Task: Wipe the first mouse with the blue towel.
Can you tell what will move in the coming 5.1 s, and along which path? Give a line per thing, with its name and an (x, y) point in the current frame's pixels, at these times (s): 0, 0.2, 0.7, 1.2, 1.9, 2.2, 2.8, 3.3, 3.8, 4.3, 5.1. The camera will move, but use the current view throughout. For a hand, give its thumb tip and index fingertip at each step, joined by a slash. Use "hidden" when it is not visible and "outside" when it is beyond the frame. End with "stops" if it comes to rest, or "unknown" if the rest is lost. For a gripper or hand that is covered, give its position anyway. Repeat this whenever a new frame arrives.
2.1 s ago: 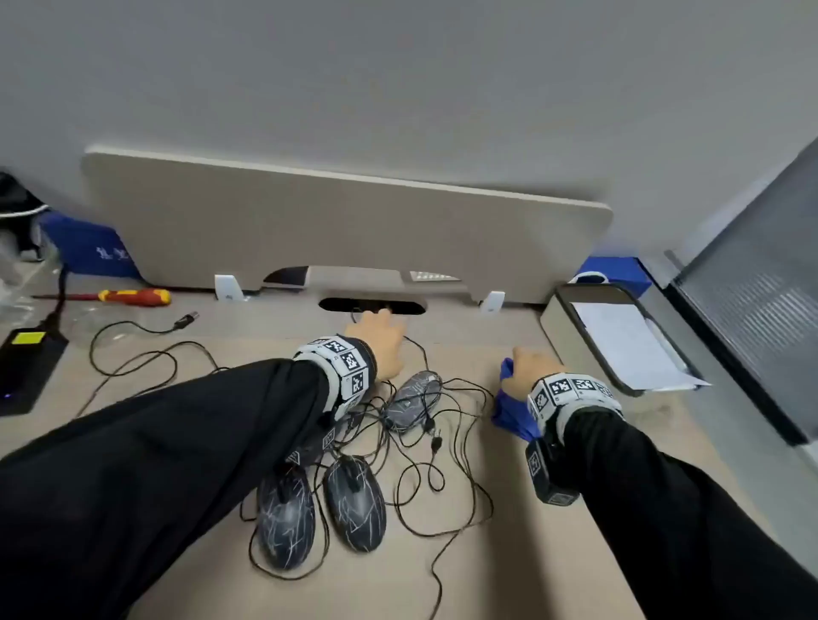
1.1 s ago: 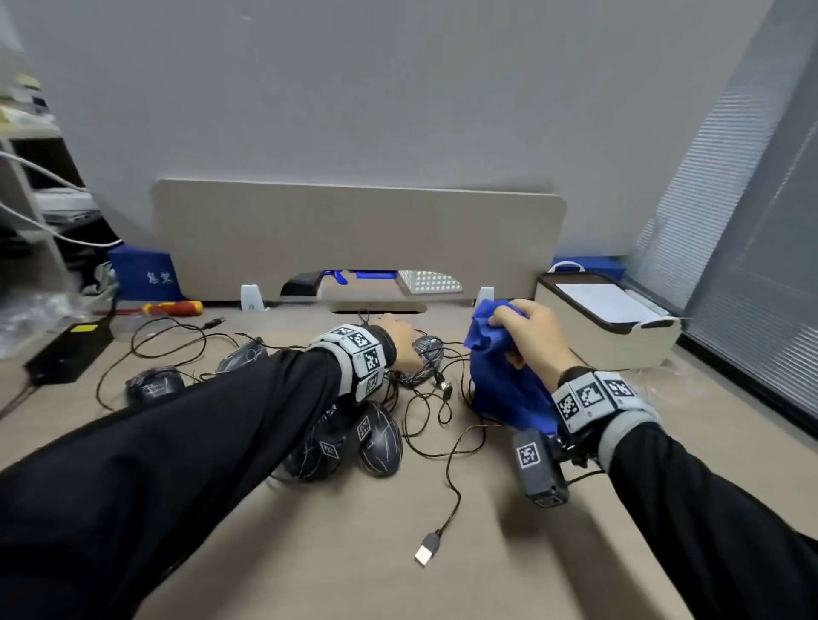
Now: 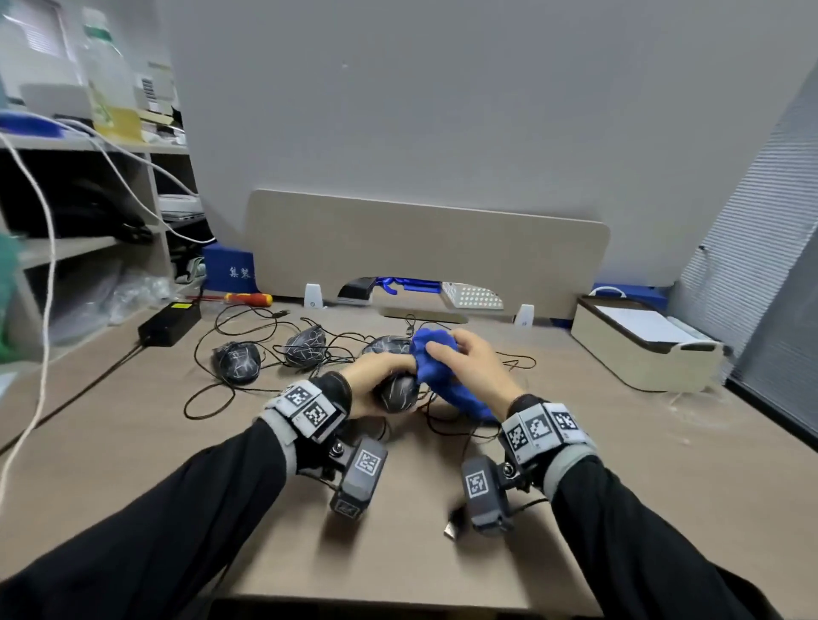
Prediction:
blue towel: (447, 375) (433, 372) (415, 383) (430, 380) (430, 385) (428, 386) (420, 389) (429, 393) (415, 398) (434, 391) (424, 394)
black wired mouse: (397, 390) (388, 373) (376, 386) (392, 373) (395, 377) (394, 376) (386, 376) (382, 364) (378, 360) (400, 383) (386, 371)
left hand: (420, 374)/(425, 371) (395, 339)/(413, 350) (368, 327)/(400, 346) (385, 333)/(400, 325) (395, 337)/(413, 352) (394, 337)/(413, 351) (385, 336)/(410, 351) (377, 331)/(398, 343) (374, 331)/(398, 348) (389, 340)/(417, 351) (380, 342)/(406, 351)
right hand: (431, 346)/(436, 354) (410, 338)/(418, 344) (385, 355)/(381, 348) (414, 334)/(415, 325) (405, 336)/(399, 331) (405, 340)/(403, 333) (386, 357)/(384, 351) (398, 354)/(407, 352) (376, 381)/(380, 375) (406, 344)/(405, 340) (387, 366)/(384, 361)

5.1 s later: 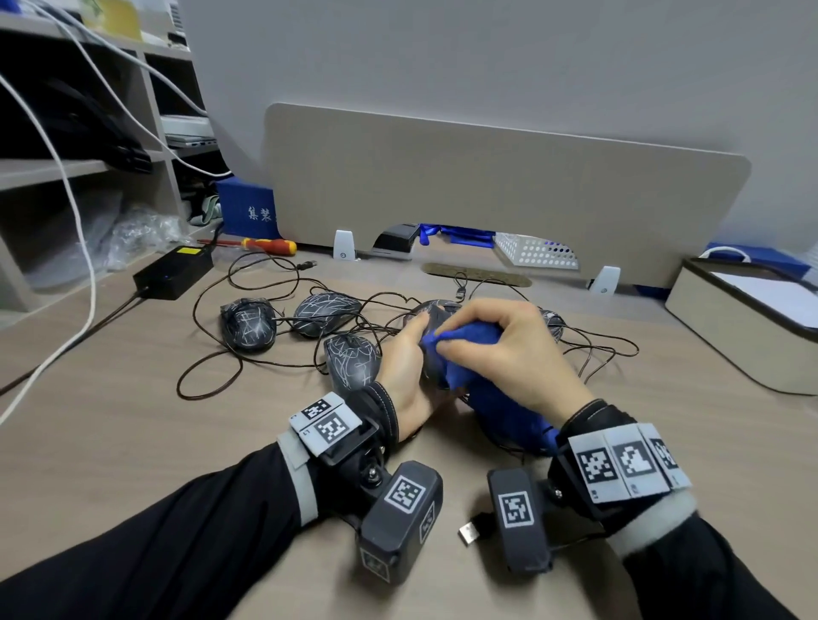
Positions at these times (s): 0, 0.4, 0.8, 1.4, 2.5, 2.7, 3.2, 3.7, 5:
blue towel: (496, 396) (508, 396) (505, 397) (502, 398) (510, 396) (518, 393) (525, 384) (525, 390) (511, 395)
black wired mouse: (436, 350) (439, 346) (431, 351) (431, 348) (451, 361) (465, 357) (471, 362) (476, 367) (449, 367)
left hand: (430, 312)/(466, 327) (425, 298)/(467, 321) (428, 324)/(449, 329) (438, 323)/(458, 327) (439, 307)/(461, 317) (486, 326)/(478, 318) (499, 388)/(488, 328) (508, 403)/(491, 331) (445, 325)/(457, 313)
right hand: (442, 350)/(439, 344) (464, 338)/(463, 334) (457, 343)/(468, 337) (453, 343)/(462, 336) (475, 322)/(479, 322) (507, 310)/(506, 315) (498, 308)/(499, 322) (482, 312)/(486, 327) (473, 331)/(471, 327)

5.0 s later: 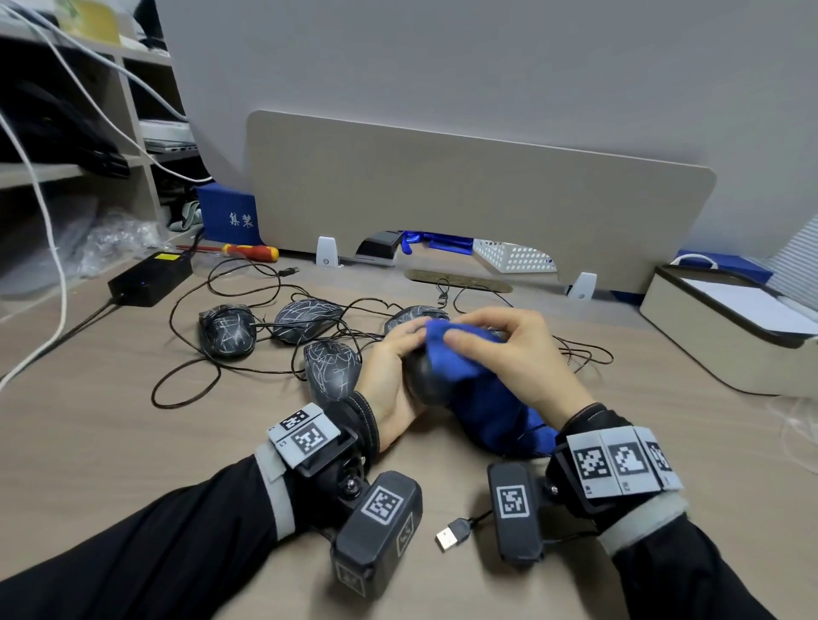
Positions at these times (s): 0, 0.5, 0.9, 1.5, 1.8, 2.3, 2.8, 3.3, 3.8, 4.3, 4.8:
blue towel: (488, 399) (497, 399) (489, 406) (496, 402) (500, 401) (491, 410) (489, 412) (488, 410) (492, 409) (491, 408) (508, 380)
black wired mouse: (429, 372) (446, 368) (432, 370) (433, 359) (442, 364) (431, 369) (430, 367) (421, 358) (428, 356) (428, 357) (436, 350)
left hand: (425, 331)/(437, 318) (449, 329)/(475, 349) (426, 317)/(459, 336) (429, 325)/(461, 341) (434, 324)/(467, 350) (425, 330)/(452, 341) (416, 334)/(444, 337) (404, 327)/(438, 337) (417, 321)/(450, 334) (418, 321)/(453, 337) (421, 317)/(464, 340)
right hand: (452, 336)/(449, 333) (457, 314)/(452, 320) (430, 353)/(434, 338) (452, 332)/(455, 325) (466, 325)/(474, 320) (434, 369)/(438, 357) (428, 368)/(433, 355) (431, 364)/(434, 351) (445, 349)/(449, 342) (443, 353)/(444, 347) (526, 297)/(525, 306)

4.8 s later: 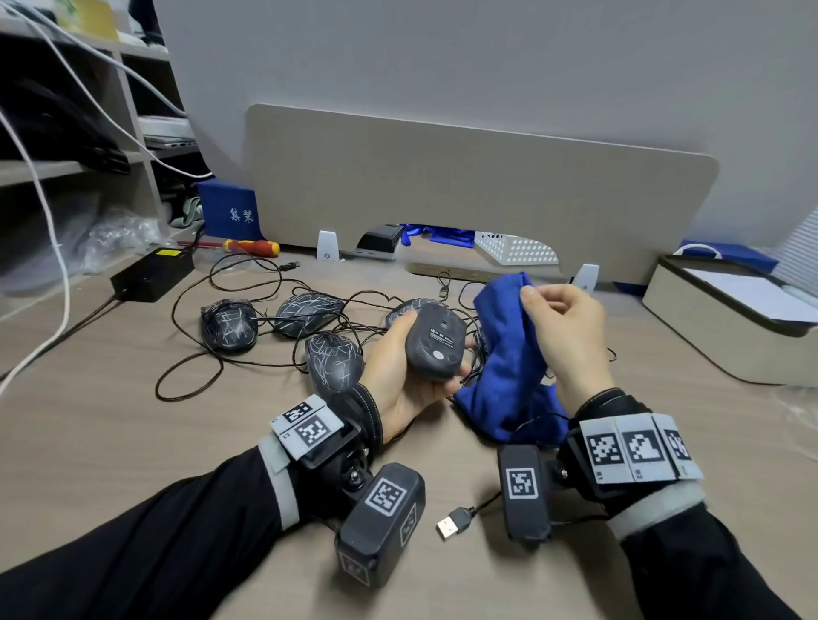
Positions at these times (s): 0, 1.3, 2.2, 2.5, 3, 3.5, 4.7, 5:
blue towel: (509, 371) (500, 400) (492, 419) (494, 416) (491, 413) (492, 399) (487, 416) (491, 404)
black wired mouse: (436, 341) (440, 360) (419, 350) (420, 350) (430, 351) (421, 340) (422, 360) (423, 344)
left hand: (421, 309)/(464, 331) (443, 309)/(470, 329) (419, 313)/(450, 335) (420, 313)/(449, 337) (424, 314)/(462, 346) (419, 306)/(446, 326) (427, 328)/(446, 342) (424, 322)/(445, 334)
right hand: (526, 288)/(525, 297) (460, 326)/(460, 325) (431, 383)/(437, 362) (435, 380)/(442, 365) (432, 360)/(418, 356) (454, 328)/(455, 327) (417, 371)/(417, 368) (444, 345)/(447, 347)

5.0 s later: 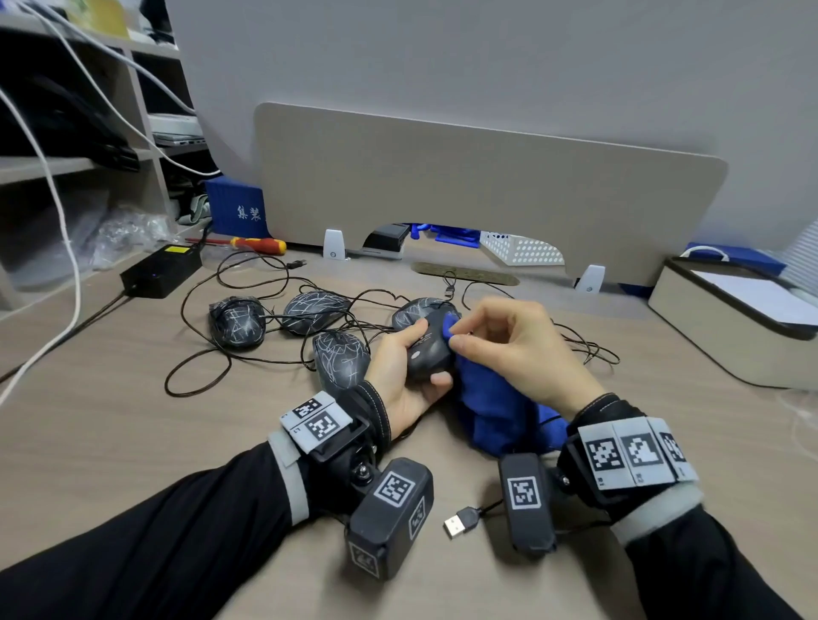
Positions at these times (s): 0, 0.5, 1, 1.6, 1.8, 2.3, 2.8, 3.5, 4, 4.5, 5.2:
blue towel: (498, 403) (505, 385) (507, 387) (506, 382) (507, 381) (506, 387) (504, 373) (504, 384) (506, 388) (510, 381) (503, 391)
black wired mouse: (431, 343) (447, 347) (451, 349) (455, 343) (453, 342) (453, 343) (452, 343) (449, 347) (453, 350) (449, 339) (440, 347)
left hand: (431, 321)/(453, 333) (450, 325)/(477, 341) (457, 324)/(472, 338) (476, 367)/(475, 321) (476, 364)/(474, 321) (477, 363)/(479, 322) (479, 372)/(477, 327) (478, 375)/(477, 334) (477, 375)/(478, 332) (443, 303)/(469, 337) (435, 306)/(465, 343)
right hand: (452, 344)/(456, 345) (489, 314)/(487, 315) (492, 303)/(490, 308) (501, 299)/(489, 301) (488, 292)/(488, 317) (481, 299)/(478, 326) (488, 293)/(488, 293) (473, 303)/(470, 306) (465, 305)/(462, 310) (488, 298)/(489, 295) (462, 319)/(473, 316)

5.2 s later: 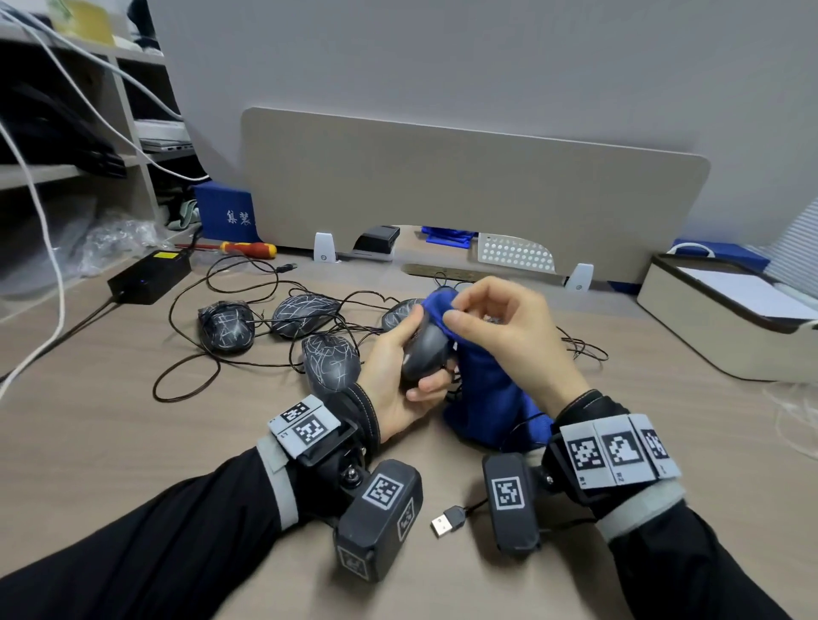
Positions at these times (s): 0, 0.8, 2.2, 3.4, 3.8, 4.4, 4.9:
blue towel: (488, 390) (480, 410) (496, 398) (509, 400) (494, 400) (508, 396) (513, 386)
black wired mouse: (427, 348) (418, 336) (428, 342) (447, 358) (428, 352) (449, 365) (457, 365)
left hand: (421, 307)/(451, 343) (411, 307)/(454, 338) (414, 297)/(465, 324) (449, 316)/(490, 342) (430, 312)/(457, 341) (447, 322)/(483, 351) (463, 328)/(484, 347)
right hand: (447, 319)/(457, 317) (416, 371)/(421, 370) (464, 313)/(475, 321) (487, 332)/(487, 339) (447, 337)/(455, 339) (470, 314)/(480, 324) (491, 298)/(490, 309)

